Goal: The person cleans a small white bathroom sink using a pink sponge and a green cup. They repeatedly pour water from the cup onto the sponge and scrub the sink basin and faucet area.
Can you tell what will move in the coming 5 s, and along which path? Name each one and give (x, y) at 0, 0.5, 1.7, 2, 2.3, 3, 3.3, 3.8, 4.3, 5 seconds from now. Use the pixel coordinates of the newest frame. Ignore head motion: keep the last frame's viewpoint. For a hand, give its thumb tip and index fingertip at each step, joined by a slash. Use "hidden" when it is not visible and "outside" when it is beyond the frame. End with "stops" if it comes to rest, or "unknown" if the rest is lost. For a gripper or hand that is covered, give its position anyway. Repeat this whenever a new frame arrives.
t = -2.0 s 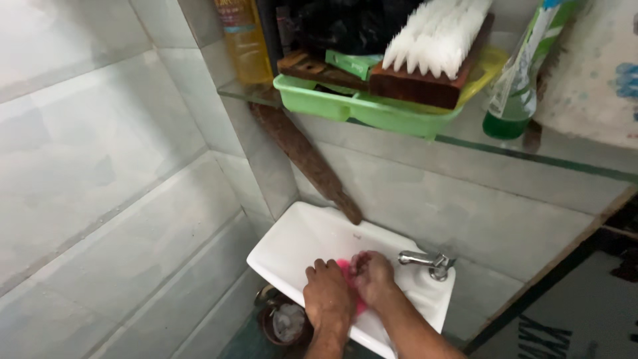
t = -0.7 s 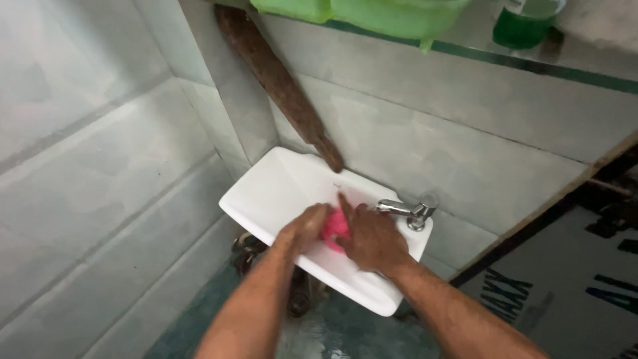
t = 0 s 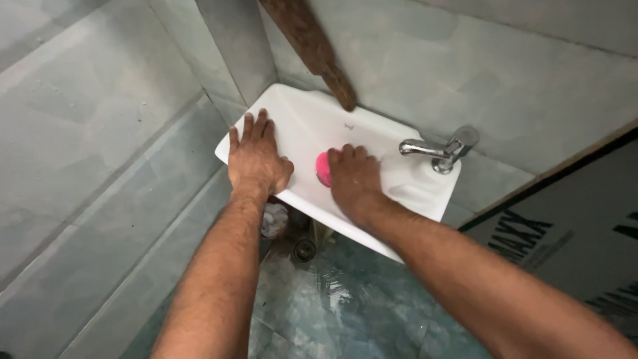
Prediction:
pink scrubbing sponge: (327, 169) (287, 160) (288, 143) (259, 101) (259, 88) (299, 165) stops
left hand: (282, 162)/(266, 119) (281, 157)/(263, 114) (265, 155)/(241, 119) (258, 153)/(224, 119) (254, 153)/(221, 122) (258, 158)/(223, 124) (263, 156)/(238, 118) (261, 156)/(238, 119) (258, 155)/(237, 119) (254, 153)/(239, 118)
right hand: (341, 176)/(339, 152) (295, 172)/(303, 156) (312, 164)/(302, 140) (278, 134)/(279, 103) (292, 121)/(285, 90) (392, 161)/(384, 153) (420, 160)/(394, 152) (401, 184)/(402, 177) (404, 158)/(400, 153) (368, 145)/(362, 130)

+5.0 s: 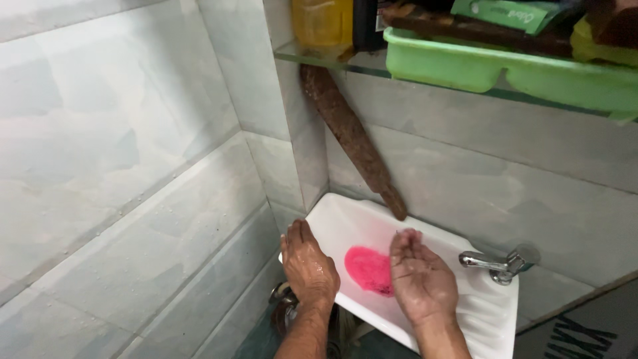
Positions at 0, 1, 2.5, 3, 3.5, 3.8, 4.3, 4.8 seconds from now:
right hand: (423, 248)/(418, 234) (398, 233)/(365, 218) (405, 237)/(394, 232) (342, 218)/(348, 188) (434, 263)/(427, 255) (427, 256)/(423, 252) (339, 238)/(338, 202) (428, 265)/(422, 259)

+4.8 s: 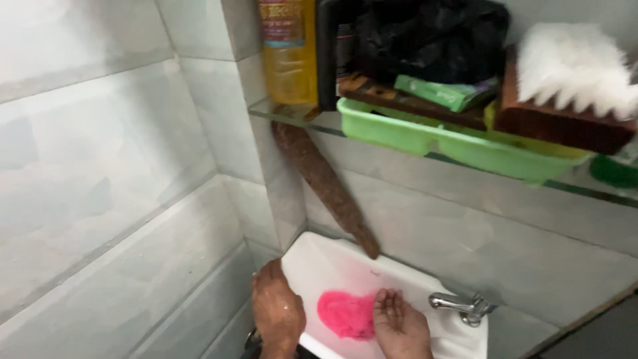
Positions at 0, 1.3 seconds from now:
right hand: (402, 297)/(396, 290) (407, 292)/(392, 272)

